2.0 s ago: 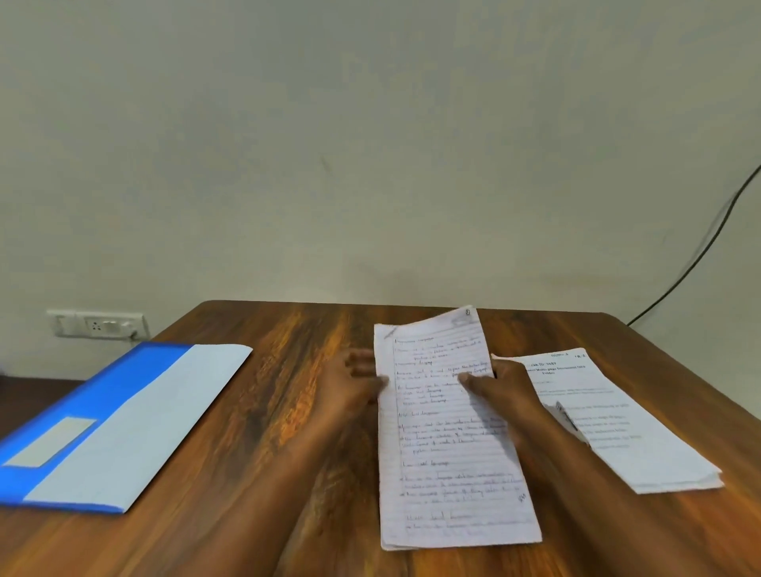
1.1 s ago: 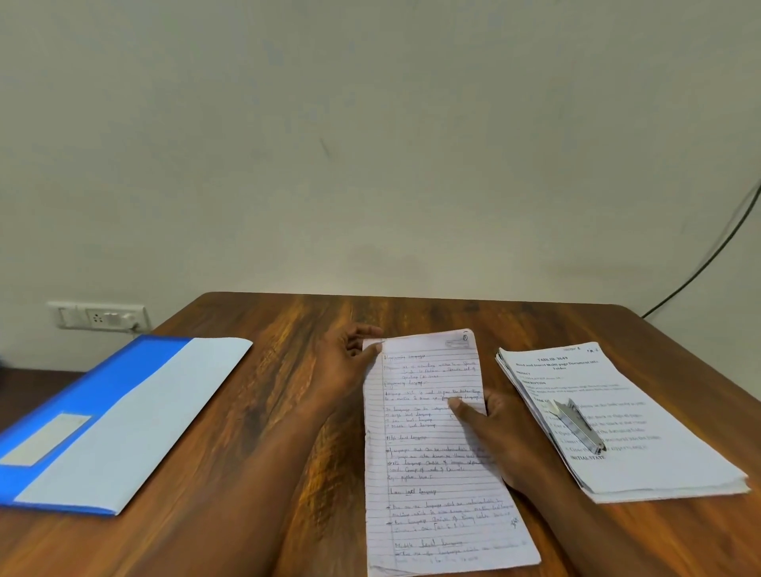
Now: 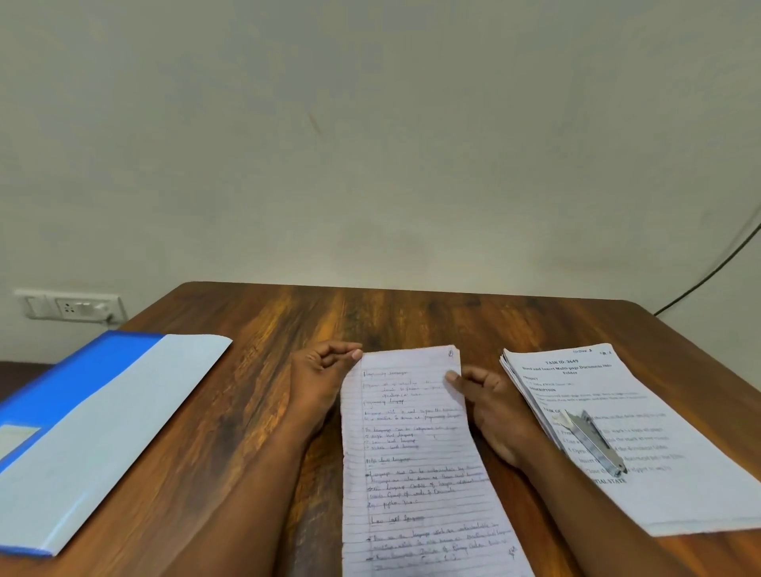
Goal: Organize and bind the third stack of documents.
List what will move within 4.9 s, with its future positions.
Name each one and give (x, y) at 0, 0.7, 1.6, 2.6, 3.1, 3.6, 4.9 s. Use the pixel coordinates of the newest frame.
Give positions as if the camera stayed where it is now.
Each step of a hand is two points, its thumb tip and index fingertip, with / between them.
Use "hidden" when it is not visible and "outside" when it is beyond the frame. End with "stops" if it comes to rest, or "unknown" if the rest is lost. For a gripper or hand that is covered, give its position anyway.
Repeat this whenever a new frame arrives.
stack of handwritten lined pages: (414, 458) (413, 475) (423, 458) (401, 376) (417, 355) (420, 351) (428, 343)
left hand: (359, 355)/(358, 349) (364, 364)/(363, 360) (355, 351)/(344, 339) (363, 355)/(345, 340) (379, 354)/(355, 314) (380, 360)/(365, 317) (402, 354)/(401, 362)
right hand: (449, 377)/(440, 373) (456, 360)/(450, 354) (444, 361)/(444, 356) (441, 365)/(443, 348) (453, 359)/(455, 345) stops

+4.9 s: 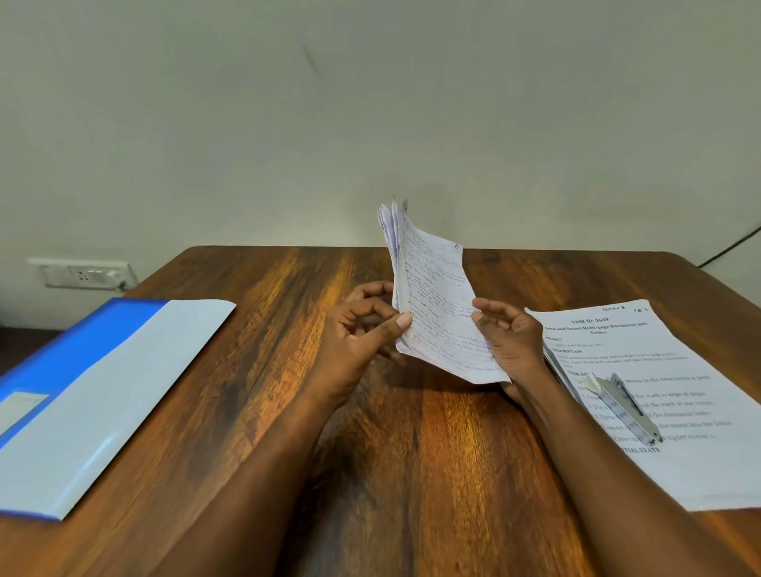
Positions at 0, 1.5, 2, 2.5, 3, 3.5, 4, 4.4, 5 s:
stack of handwritten lined pages: (440, 303) (444, 293) (443, 294) (439, 301) (445, 293) (443, 298) (439, 301) (421, 339) (375, 327)
left hand: (409, 316)/(409, 324) (400, 319)/(399, 318) (391, 326)/(381, 313) (386, 307)/(382, 324) (388, 325)/(384, 306) (374, 291)/(385, 306) (381, 353)/(380, 346) (395, 345)/(398, 332) (353, 334)/(343, 318)
right hand: (473, 316)/(473, 302) (484, 315)/(488, 299) (483, 315)/(487, 299) (482, 313)/(487, 298) (487, 312)/(492, 298) (486, 312)/(491, 299) (485, 311)/(490, 297) (466, 314)/(476, 286) (452, 329)/(445, 319)

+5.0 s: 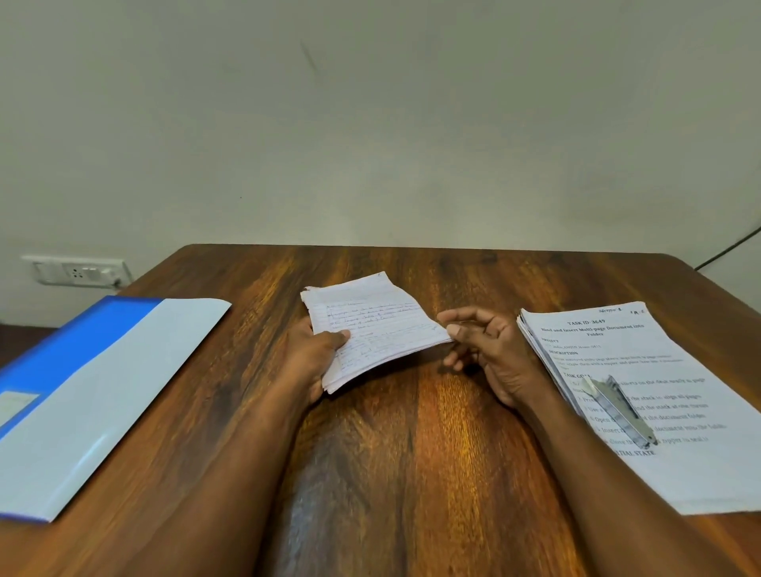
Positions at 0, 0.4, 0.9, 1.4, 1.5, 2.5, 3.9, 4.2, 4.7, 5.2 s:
stack of handwritten lined pages: (371, 327) (371, 328) (409, 368) (425, 369) (425, 369) (422, 304) (414, 300) (410, 315) (426, 331) (417, 320)
left hand: (349, 334)/(338, 318) (349, 331)/(334, 311) (381, 359)/(380, 328) (397, 359)/(390, 325) (400, 366)/(392, 322) (382, 319)/(392, 315) (334, 319)/(338, 315) (328, 320)/(328, 318) (318, 307)/(314, 284) (334, 342)/(332, 332)
right hand: (448, 330)/(441, 319) (445, 336)/(438, 323) (453, 327)/(460, 305) (440, 326)/(455, 306) (440, 329)/(459, 309) (428, 310)/(450, 298) (538, 258)/(525, 256) (542, 299)/(526, 296) (511, 329)/(503, 305) (481, 334)/(493, 321)

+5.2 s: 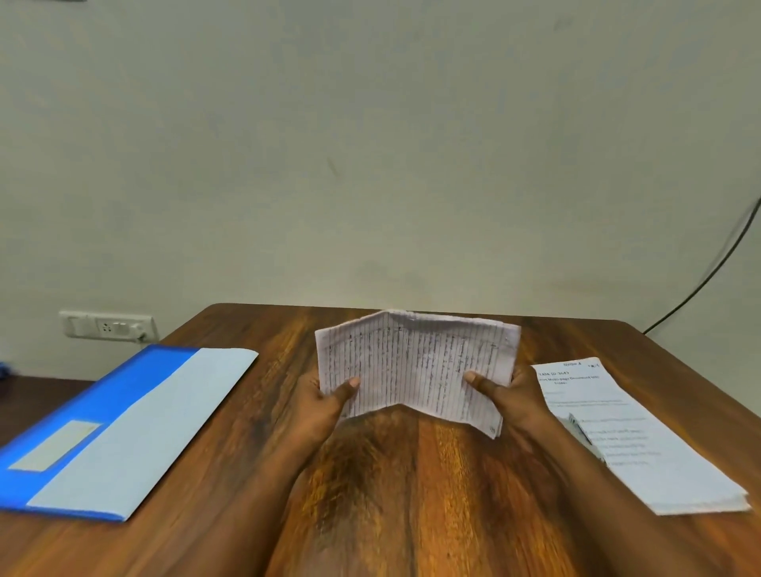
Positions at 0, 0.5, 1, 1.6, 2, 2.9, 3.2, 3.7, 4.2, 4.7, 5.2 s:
stack of handwritten lined pages: (416, 364) (411, 376) (392, 391) (382, 407) (379, 408) (380, 410) (367, 410) stops
silver metal stapler: (584, 437) (584, 437) (584, 437) (584, 437) (584, 437) (551, 431) (496, 444) (476, 430) (483, 433) stops
left hand: (353, 379)/(350, 373) (348, 397)/(347, 383) (337, 410)/(323, 389) (462, 443)/(444, 403) (461, 427)/(461, 436) (466, 428)/(470, 426) (453, 425)/(456, 437) (450, 422)/(450, 437) (456, 423)/(457, 433) stops
right hand: (465, 375)/(474, 365) (454, 405)/(466, 378) (471, 425)/(479, 418) (472, 431)/(477, 423) (475, 430)/(475, 423) (532, 422)/(552, 434) (482, 438)/(490, 446) (464, 416)/(466, 430) (470, 419)/(466, 425) (469, 392)/(462, 420) (469, 396)/(464, 425)

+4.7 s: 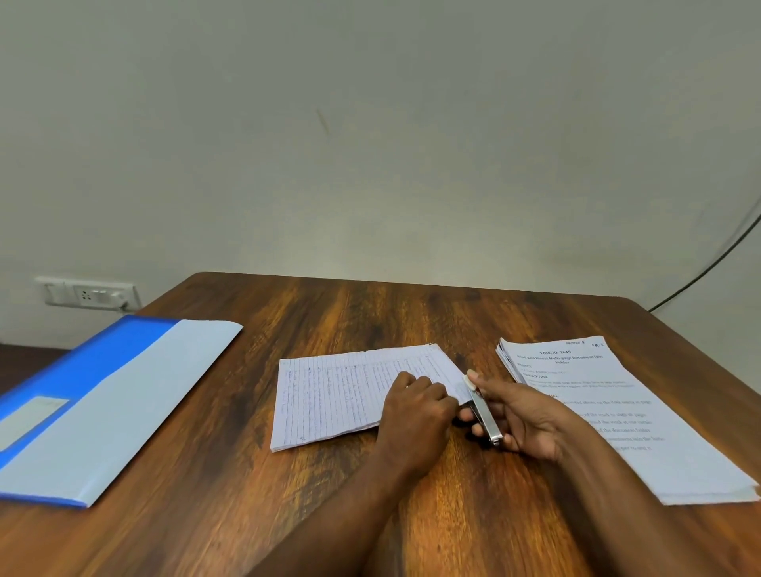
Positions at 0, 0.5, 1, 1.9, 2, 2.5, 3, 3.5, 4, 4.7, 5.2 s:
stack of handwritten lined pages: (361, 393) (362, 393) (362, 393) (356, 396) (352, 397) (347, 397) (345, 399) (347, 406) (384, 364) (403, 395) (406, 350)
silver metal stapler: (483, 413) (486, 414) (487, 415) (483, 416) (488, 425) (486, 441) (481, 435) stops
left hand: (454, 406)/(454, 413) (458, 406)/(456, 412) (457, 408)/(451, 420) (449, 409)/(448, 418) (449, 411)/(447, 415) (445, 409)/(442, 406) (442, 401)/(440, 404) (444, 396)/(443, 395) (414, 367)/(391, 344) (369, 356)/(372, 361) (366, 337)/(366, 342)
right hand: (467, 373)/(458, 401) (467, 376)/(460, 406) (465, 378)/(460, 406) (465, 379)/(471, 410) (465, 383)/(487, 417) (448, 411)/(488, 419) (444, 385)/(466, 399) (449, 366)/(450, 376) (474, 349)/(470, 354) (492, 345)/(483, 343) (455, 364)/(457, 360)

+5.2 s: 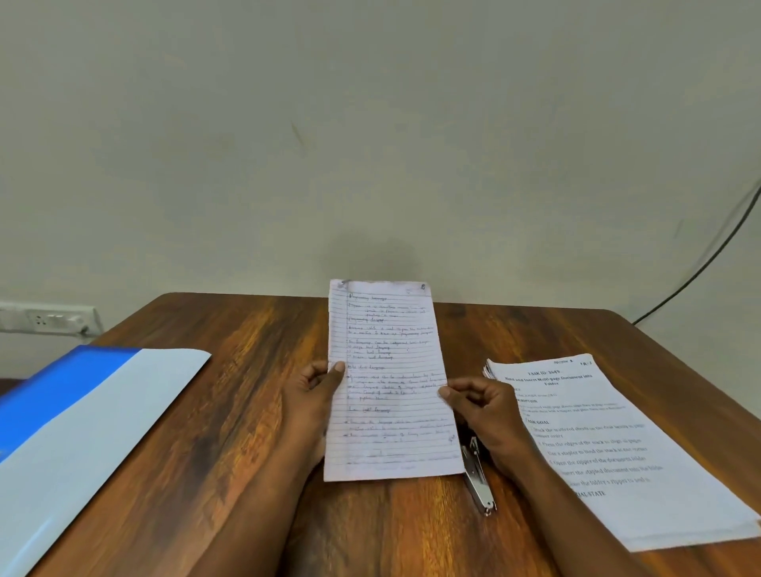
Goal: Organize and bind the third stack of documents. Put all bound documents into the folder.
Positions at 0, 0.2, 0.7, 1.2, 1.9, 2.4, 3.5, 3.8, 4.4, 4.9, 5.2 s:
stack of handwritten lined pages: (388, 378) (405, 374) (516, 403) (596, 432) (598, 442) (562, 439) stops
blue folder with white flap: (68, 443) (68, 443) (68, 443) (68, 443) (68, 443) (68, 443) outside (93, 463) (213, 481) (243, 500) (263, 495)
left hand: (343, 367)/(344, 372) (362, 368)/(361, 367) (464, 397)/(461, 397) (531, 434)/(523, 412) (532, 433)/(531, 427) (464, 394)/(444, 362) (186, 429)/(160, 427) (269, 438)/(250, 422) (352, 450)/(307, 403) (383, 448)/(330, 411) (366, 412)/(341, 384)
right hand: (441, 393)/(443, 388) (460, 382)/(463, 374) (567, 395)/(569, 391) (643, 432)/(644, 436) (631, 434)/(660, 451) (555, 408)/(574, 402) (279, 447)/(284, 438) (292, 442)/(299, 427) (359, 441)/(369, 425) (382, 433)/(387, 414) (401, 445)/(402, 423)

